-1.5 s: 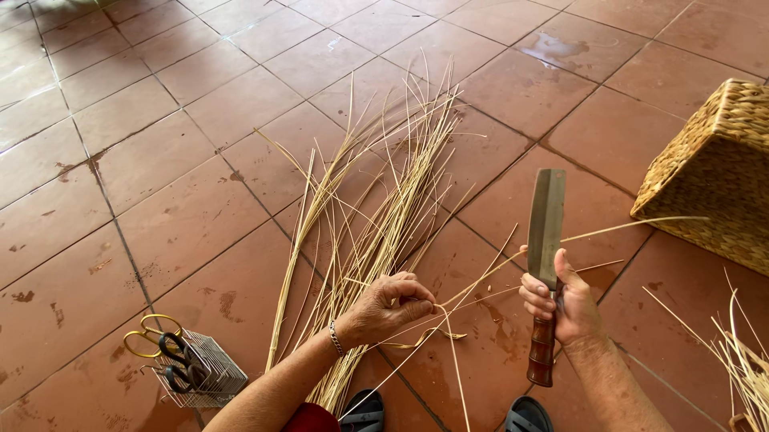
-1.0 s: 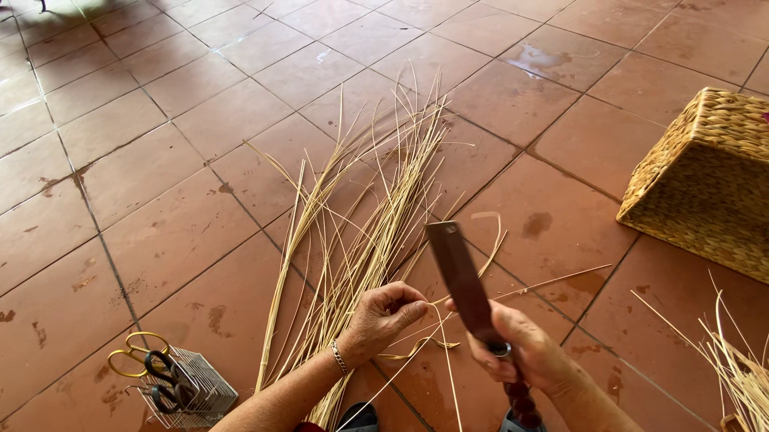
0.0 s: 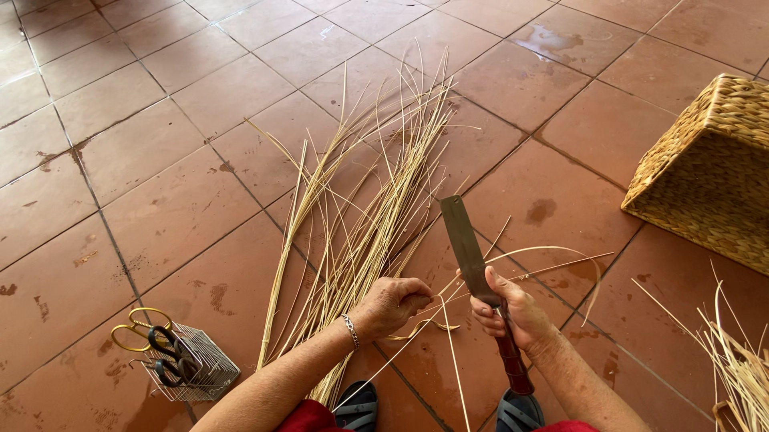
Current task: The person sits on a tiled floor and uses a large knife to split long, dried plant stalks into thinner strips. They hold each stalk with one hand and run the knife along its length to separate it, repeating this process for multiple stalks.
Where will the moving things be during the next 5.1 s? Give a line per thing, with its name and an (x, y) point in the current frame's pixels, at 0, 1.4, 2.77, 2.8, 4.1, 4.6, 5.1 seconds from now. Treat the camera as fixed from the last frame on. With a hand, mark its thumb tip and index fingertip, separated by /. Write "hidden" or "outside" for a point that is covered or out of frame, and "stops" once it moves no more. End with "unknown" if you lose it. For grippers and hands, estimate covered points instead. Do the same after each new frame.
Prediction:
large knife with wooden handle: (483, 294) (453, 312) (471, 303) (468, 302) (599, 346) (652, 382) (613, 364)
thin dried plant strip: (452, 288) (438, 303) (440, 281) (445, 294) (508, 361) (528, 307) (528, 307)
thin dried plant strip: (526, 276) (526, 276) (526, 276) (526, 276) (526, 276) (526, 276) (457, 234)
left hand: (429, 302)/(430, 298) (426, 305)/(408, 317) (424, 301)/(424, 300) (420, 298)/(422, 295) (329, 431)/outside (385, 331)/(377, 321) (396, 351)/(393, 345)
right hand: (491, 266)/(459, 275) (456, 287)/(432, 302) (469, 268)/(444, 276) (462, 273)/(437, 280) (610, 312)/(575, 319) (619, 390)/(646, 354) (597, 375)/(601, 353)

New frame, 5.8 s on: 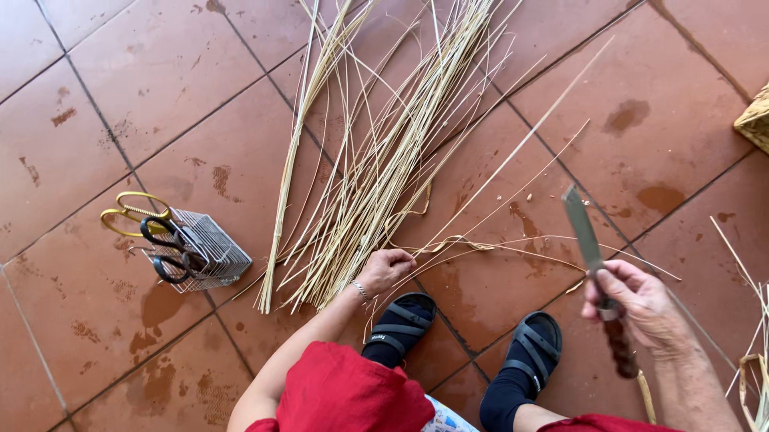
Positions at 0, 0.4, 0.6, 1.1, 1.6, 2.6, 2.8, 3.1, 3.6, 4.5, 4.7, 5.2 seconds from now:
large knife with wooden handle: (598, 278) (511, 276) (497, 277) (525, 261) (549, 259) (612, 249) (578, 262) (559, 283) (589, 284) (538, 315) (546, 307) (564, 297)
thin dried plant strip: (517, 150) (628, 148) (605, 178) (665, 114) (653, 137) (722, 126) (685, 112) (687, 132) (664, 177) (629, 184) (634, 184) (637, 190)
left hand: (420, 260)/(423, 258) (426, 266)/(431, 265) (428, 262)/(433, 263) (463, 231)/(464, 229) (427, 252)/(428, 253) (384, 253)/(388, 247) (468, 246)/(476, 225) (511, 245)/(511, 240) (479, 258)/(478, 260) (487, 265)/(489, 258) (486, 267)/(492, 257) (477, 270)/(476, 266)
right hand: (599, 276)/(589, 275) (502, 261)/(490, 228) (487, 262)/(481, 237) (515, 238)/(506, 215) (551, 235)/(546, 210) (621, 220)/(623, 199) (583, 231)/(584, 206) (557, 252)/(556, 224) (590, 252)/(582, 228) (529, 285)/(520, 262) (537, 278)/(528, 256) (559, 268)/(549, 247)

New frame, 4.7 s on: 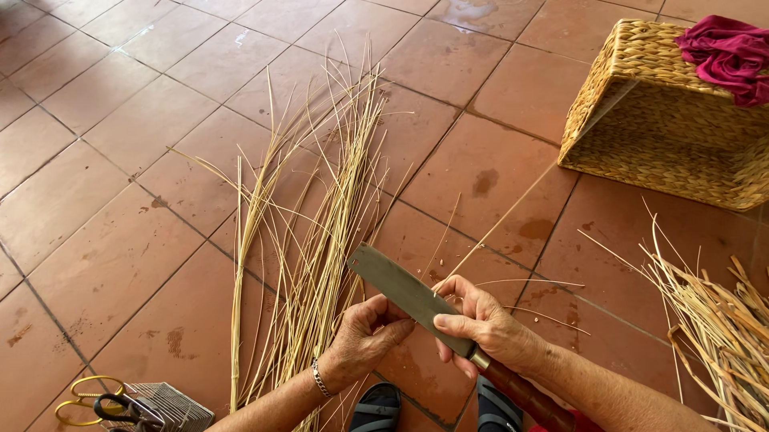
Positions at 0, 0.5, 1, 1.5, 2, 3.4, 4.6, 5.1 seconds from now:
large knife with wooden handle: (459, 338) (469, 324) (464, 333) (462, 334) (483, 314) (520, 291) (453, 306) (449, 298)
thin dried plant strip: (499, 222) (504, 225) (508, 228) (505, 227) (497, 242) (459, 282) (468, 213) (490, 220)
left hand: (410, 324)/(413, 314) (405, 330)/(405, 327) (403, 335)/(404, 331) (405, 334)/(402, 332) (380, 349)/(375, 351) (365, 357)/(360, 357) (343, 255)/(347, 251) (378, 299)/(385, 295)
right hand: (440, 316)/(433, 302) (453, 302)/(446, 289) (448, 309)/(444, 301) (444, 312)/(441, 302) (470, 287)/(468, 278) (510, 268)/(509, 256) (445, 275)/(421, 242) (438, 272)/(423, 256)

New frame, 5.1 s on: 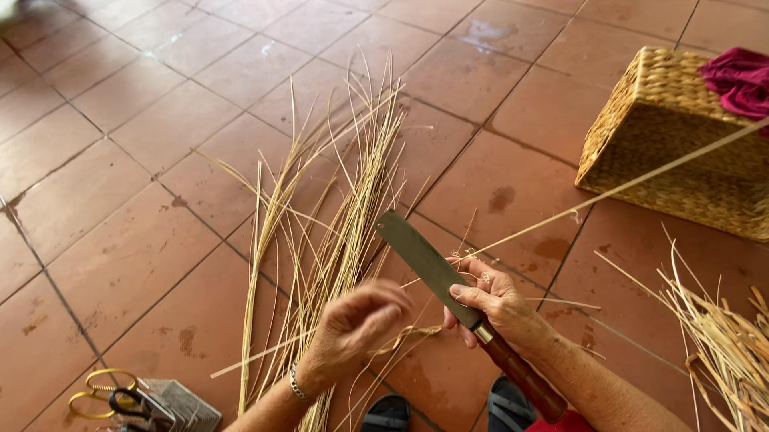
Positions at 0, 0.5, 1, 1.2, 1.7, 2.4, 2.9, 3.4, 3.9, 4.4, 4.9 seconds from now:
large knife with wooden handle: (466, 312) (460, 328) (457, 335) (453, 337) (482, 311) (549, 285) (460, 343) (471, 329) (486, 320) (477, 325) (475, 331)
thin dried plant strip: (511, 236) (516, 226) (518, 203) (512, 209) (519, 221) (511, 249) (510, 220) (503, 230) (500, 242) (494, 244) (478, 256)
left hand: (396, 308)/(403, 306) (408, 313)/(413, 309) (414, 321)/(419, 311) (415, 321)/(420, 308) (414, 330)/(411, 327) (384, 335)/(386, 337) (407, 325)/(413, 320) (398, 341)/(402, 340) (395, 350)/(400, 347) (400, 345)/(396, 346) (402, 351)/(404, 350)
right hand: (456, 286)/(441, 269) (447, 301)/(438, 284) (445, 310)/(437, 293) (441, 313)/(433, 300) (474, 284)/(469, 274) (544, 254)/(535, 239) (445, 317)/(433, 304) (459, 307)/(448, 294) (475, 295)/(468, 283) (466, 300)/(459, 286) (465, 303)/(457, 292)

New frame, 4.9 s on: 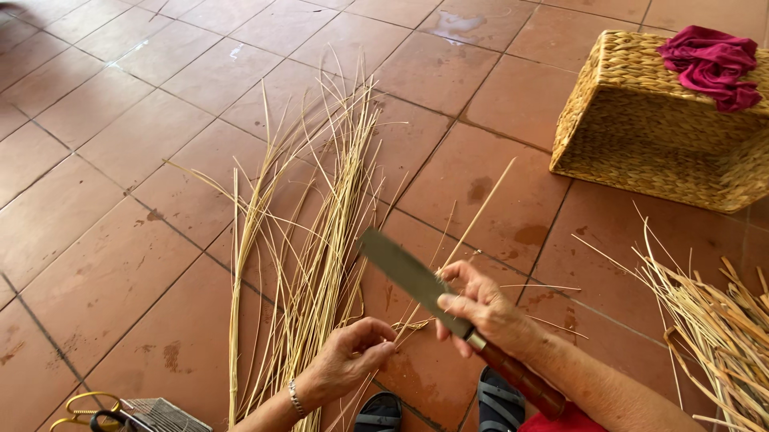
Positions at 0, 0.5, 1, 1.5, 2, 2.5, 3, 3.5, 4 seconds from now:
large knife with wooden handle: (458, 322) (477, 301) (521, 278) (448, 341) (447, 334) (464, 312) (497, 290) (544, 270) (545, 303)
thin dried plant strip: (457, 247) (435, 284) (427, 293) (433, 240) (443, 251) (451, 258) (439, 286) (371, 271) (394, 344)
left hand: (388, 347)/(391, 346) (377, 358)/(370, 359) (362, 367)/(355, 370) (390, 320)/(396, 318) (398, 332)/(401, 329) (386, 346)/(388, 348) (364, 357)/(366, 360) (337, 327)/(337, 329) (363, 328)/(361, 321)
right hand: (446, 295)/(438, 284) (466, 276)/(460, 265) (518, 247)/(511, 237) (432, 318)/(413, 290) (431, 310)/(419, 296) (452, 292)/(442, 280) (490, 265)/(481, 254) (544, 248)/(528, 227) (535, 281)/(519, 259)

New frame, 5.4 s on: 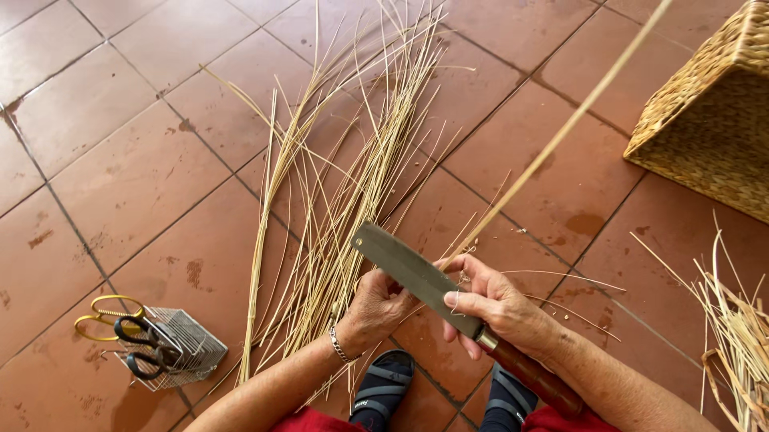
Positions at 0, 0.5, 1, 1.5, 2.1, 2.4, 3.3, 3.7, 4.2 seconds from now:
large knife with wooden handle: (464, 317) (515, 282) (463, 326) (478, 300) (512, 279) (486, 288) (483, 296) (517, 285) (505, 286)
wider dried plant strip: (541, 158) (565, 172) (519, 142) (531, 156) (563, 179) (554, 162) (554, 167) (550, 204) (526, 215)
left hand: (426, 284)/(429, 280) (411, 317)/(417, 312) (424, 305)/(429, 297) (419, 311)/(423, 308) (396, 316)/(400, 311) (415, 301)/(416, 291) (412, 311)/(410, 307) (386, 325)/(386, 322) (389, 327)/(391, 316)
right hand: (450, 294)/(437, 275) (503, 254)/(490, 237) (446, 303)/(432, 286) (464, 276)/(458, 263) (509, 251)/(504, 233) (482, 262)/(477, 243) (477, 266)/(475, 254) (510, 256)/(509, 244) (501, 258)/(496, 248)

